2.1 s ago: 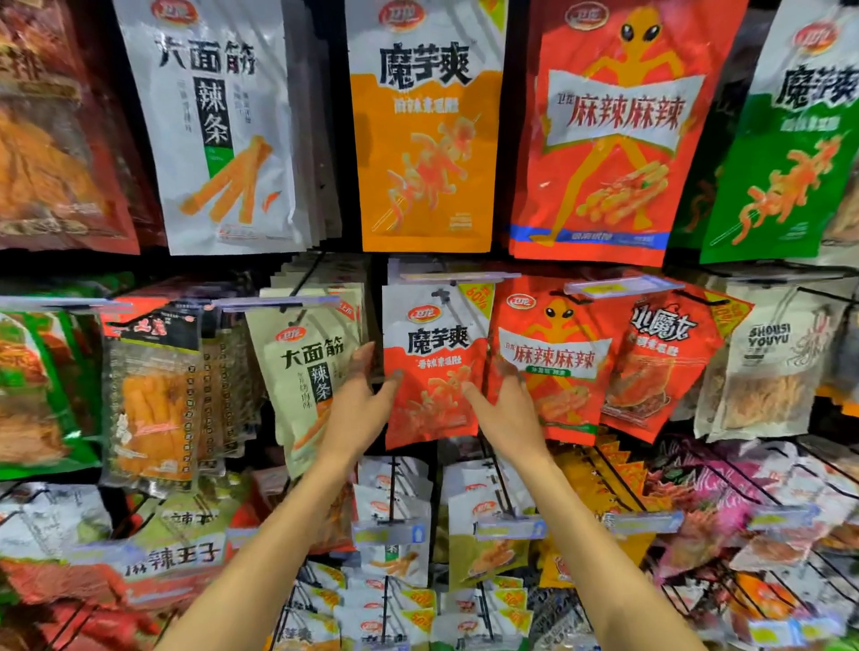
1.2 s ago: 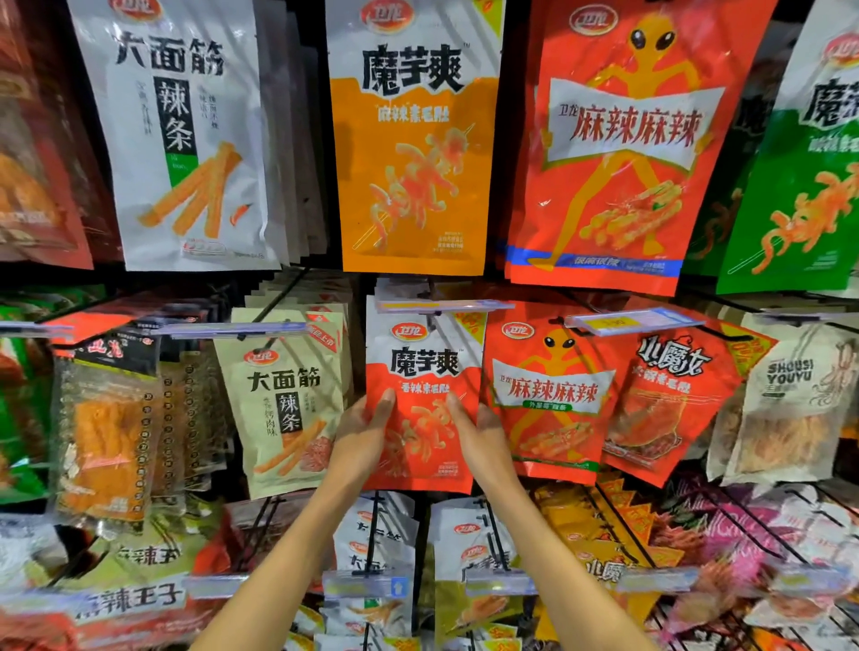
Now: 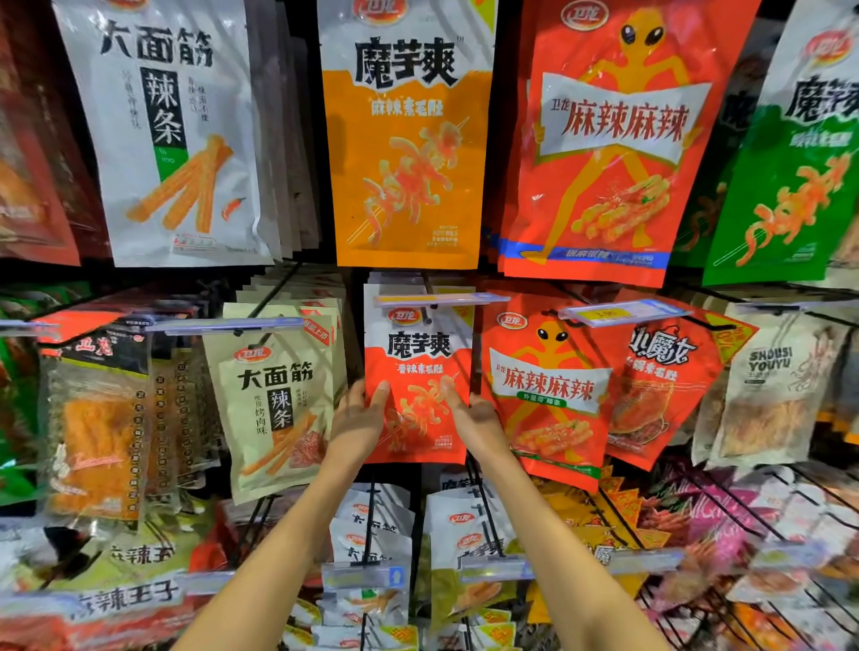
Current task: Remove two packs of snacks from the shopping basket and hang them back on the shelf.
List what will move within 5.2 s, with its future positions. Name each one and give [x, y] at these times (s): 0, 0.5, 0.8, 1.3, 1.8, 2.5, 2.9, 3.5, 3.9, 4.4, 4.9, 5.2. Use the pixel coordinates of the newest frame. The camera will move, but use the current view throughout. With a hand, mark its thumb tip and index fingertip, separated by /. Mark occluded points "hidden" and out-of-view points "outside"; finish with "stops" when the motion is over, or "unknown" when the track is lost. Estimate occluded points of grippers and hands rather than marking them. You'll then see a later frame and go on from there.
red spicy strip pack with yellow alien: [544, 387] [544, 387] [544, 387] [544, 387] [544, 387] [541, 383] [527, 381] [519, 373] [524, 367] stops
left hand: [387, 378]/[367, 379] [397, 444]/[376, 387] [411, 473]/[401, 426] [452, 504]/[427, 454] [520, 469]/[476, 428] [506, 381]/[502, 370] [502, 379]/[501, 379] [504, 367]/[478, 389] [512, 381]/[469, 359] [508, 382]/[474, 367] [506, 408]/[476, 384] [535, 451]/[499, 420]
right hand: [446, 380]/[465, 391] [428, 450]/[449, 435] [438, 478]/[454, 442] [522, 512]/[527, 465] [631, 454]/[631, 428] [586, 376]/[589, 370] [566, 377]/[553, 393] [561, 375]/[566, 377] [555, 377]/[583, 363] [560, 373]/[576, 370] [573, 407]/[579, 395] [611, 453]/[612, 416]

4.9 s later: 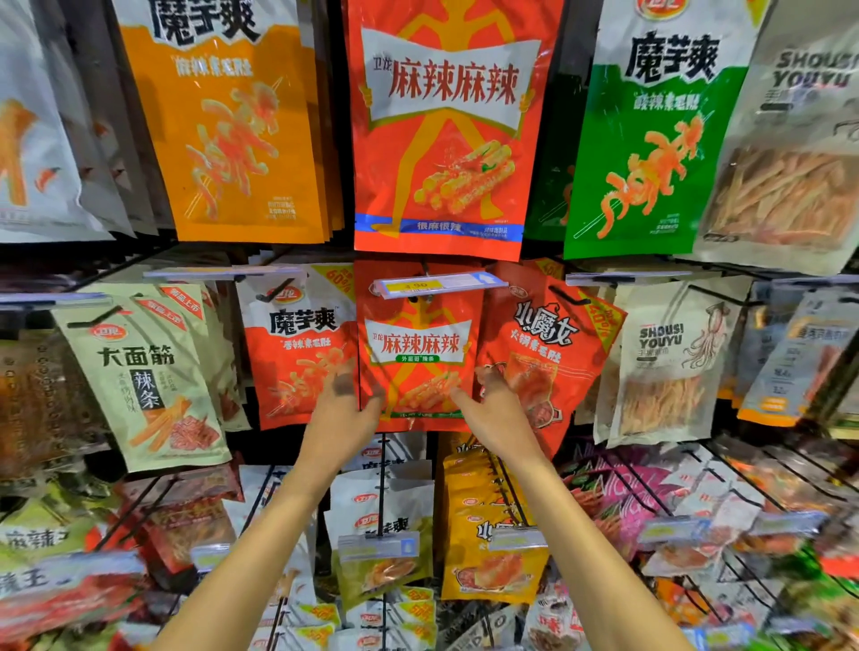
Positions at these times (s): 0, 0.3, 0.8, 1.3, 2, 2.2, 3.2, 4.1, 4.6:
red hotpot tripe snack pack: [544, 354] [544, 354] [544, 354] [549, 355] [537, 352] [544, 355] [531, 357] [519, 339] [517, 344]
left hand: [386, 386]/[364, 363] [407, 429]/[380, 398] [512, 466]/[476, 425] [511, 396]/[481, 372] [512, 356]/[470, 336] [508, 355]/[482, 346] [513, 376]/[513, 382] [495, 355]/[484, 381] [490, 371]/[478, 393]
right hand: [453, 384]/[470, 373] [485, 430]/[499, 394] [570, 458]/[571, 414] [575, 397]/[595, 378] [564, 371]/[554, 363] [582, 364]/[570, 357] [566, 366]/[552, 361] [549, 343]/[538, 348] [555, 357]/[550, 364]

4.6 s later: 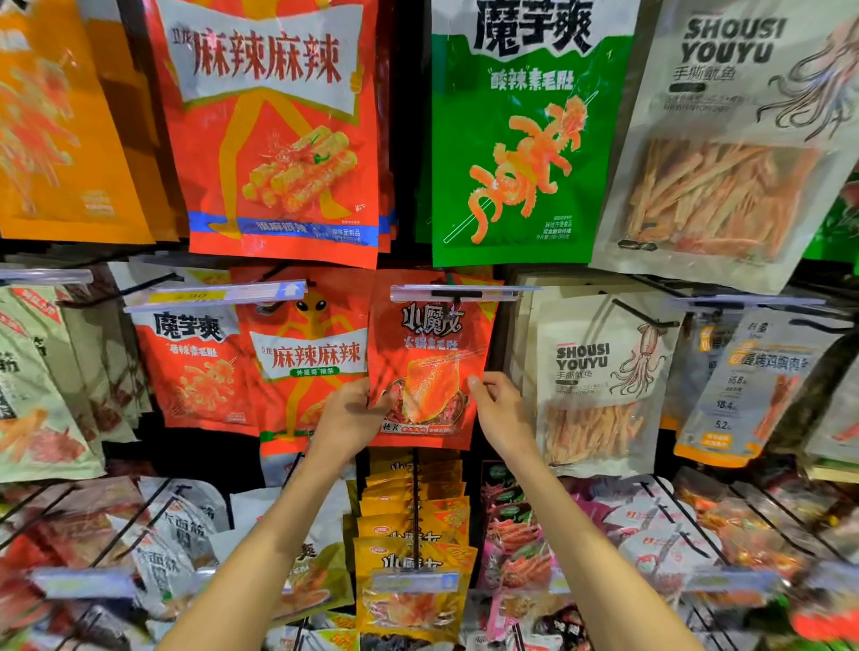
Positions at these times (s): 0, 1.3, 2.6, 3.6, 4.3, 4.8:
cream shredded squid pack: [601, 385] [601, 385] [602, 384] [588, 381] [599, 385] [619, 387]
left hand: [396, 388]/[383, 411] [542, 517]/[507, 464] [578, 388]/[512, 356] [558, 366]/[511, 364] [565, 374]/[527, 368] [587, 434]/[535, 416]
right hand: [471, 375]/[471, 382] [663, 525]/[651, 462] [640, 390]/[641, 370] [615, 390]/[618, 368] [634, 396]/[631, 388] [664, 490]/[664, 477]

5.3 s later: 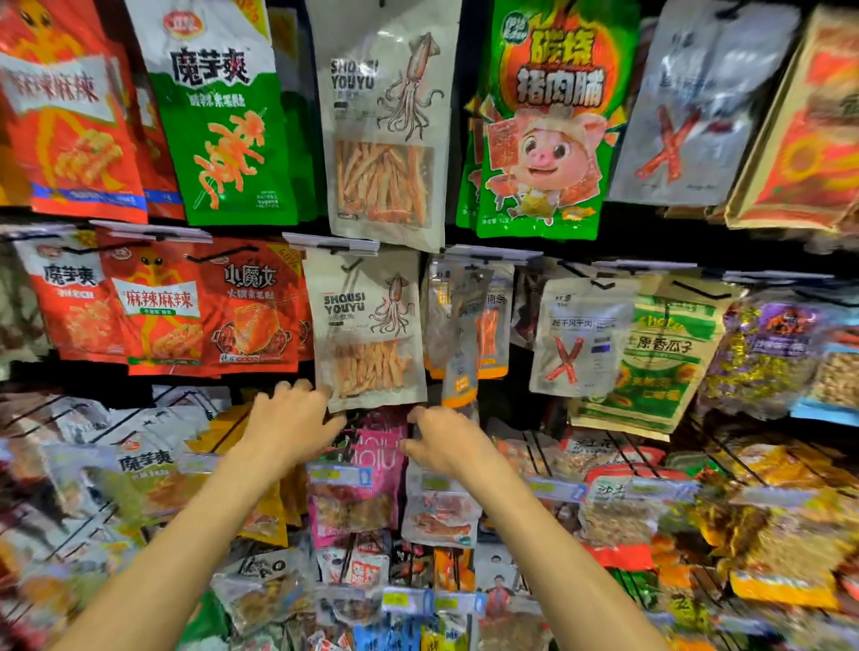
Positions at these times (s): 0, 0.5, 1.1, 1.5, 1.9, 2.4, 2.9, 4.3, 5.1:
gray and orange chicken strip pouch: [464, 336] [464, 336] [463, 330] [464, 331] [470, 328] [467, 324] [466, 322] [483, 325] [483, 325]
left hand: [347, 413]/[326, 390] [399, 423]/[378, 398] [435, 327]/[423, 323] [432, 332]/[411, 352] [442, 330]/[423, 351] [445, 334]/[427, 307] [446, 327]/[430, 309] [500, 430]/[478, 405] [546, 358]/[514, 332]
right hand: [405, 439]/[420, 423] [473, 434]/[486, 418] [494, 333]/[513, 324] [485, 343]/[483, 356] [490, 328]/[496, 349] [485, 337]/[512, 324] [477, 328]/[496, 324] [594, 447]/[593, 418] [598, 356]/[615, 339]

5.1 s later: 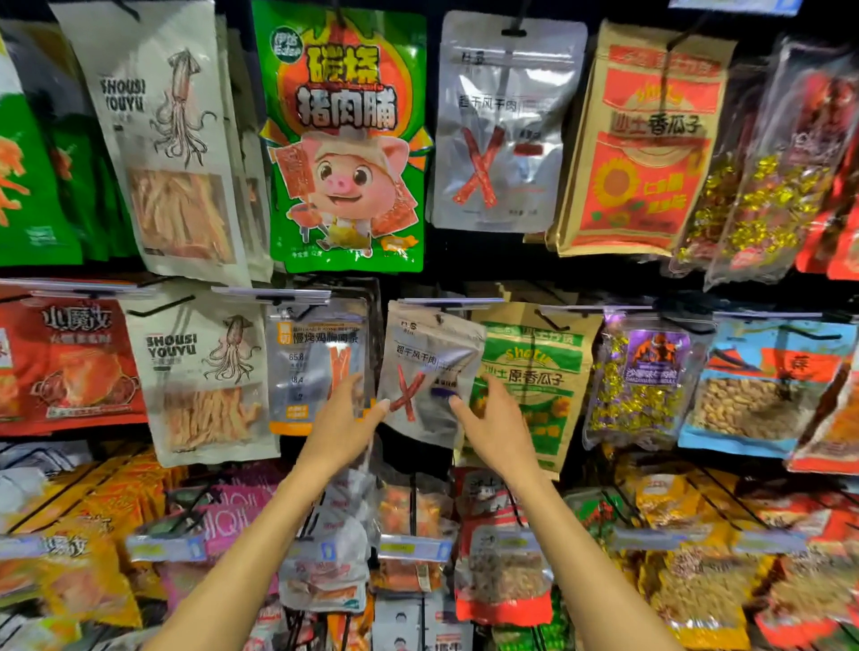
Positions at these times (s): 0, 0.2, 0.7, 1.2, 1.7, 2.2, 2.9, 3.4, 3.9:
silver beef jerky pouch: [428, 373] [438, 374] [431, 375] [432, 370] [430, 370] [433, 368] [430, 353] [431, 356] [443, 348]
left hand: [391, 402]/[367, 371] [401, 394]/[386, 374] [405, 384]/[404, 391] [399, 381]/[397, 396] [394, 384]/[394, 396] [387, 385]/[383, 398] [395, 366]/[391, 372] [401, 374]/[391, 369] [434, 429]/[417, 399]
right hand: [448, 397]/[478, 374] [442, 396]/[450, 381] [448, 397]/[456, 420] [446, 386]/[459, 398] [445, 387]/[466, 408] [455, 384]/[469, 407] [449, 370]/[466, 387] [455, 376]/[467, 393] [504, 431]/[518, 408]

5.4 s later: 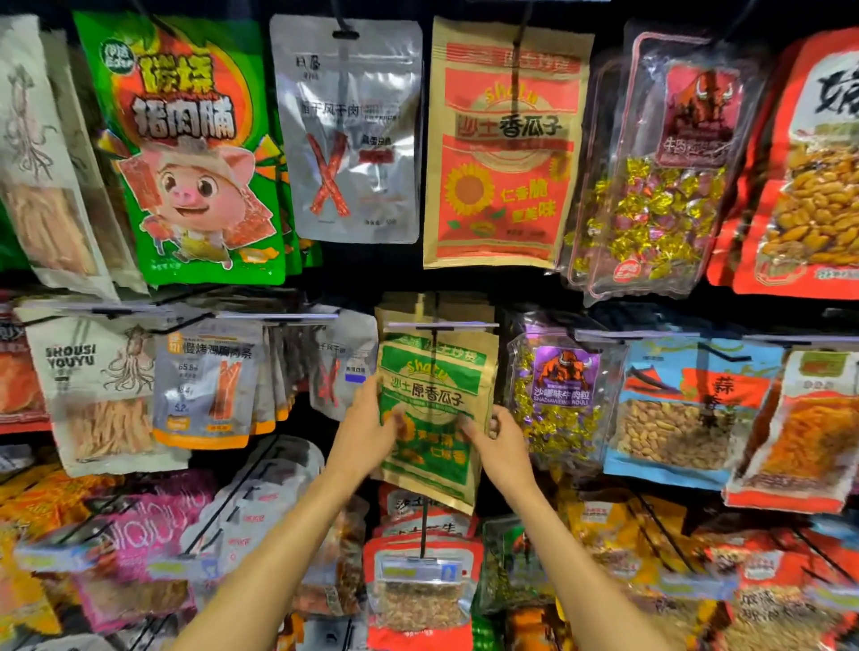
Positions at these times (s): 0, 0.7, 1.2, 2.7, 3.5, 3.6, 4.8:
left hand: [406, 403]/[395, 374] [401, 380]/[388, 387] [402, 373]/[395, 382] [463, 465]/[435, 435] [550, 405]/[497, 373] [551, 406]/[500, 375] [550, 393]/[510, 371]
right hand: [461, 420]/[471, 409] [475, 399]/[474, 388] [475, 395]/[479, 393] [542, 478]/[550, 440] [601, 420]/[623, 401] [591, 415]/[614, 399] [565, 396]/[595, 391]

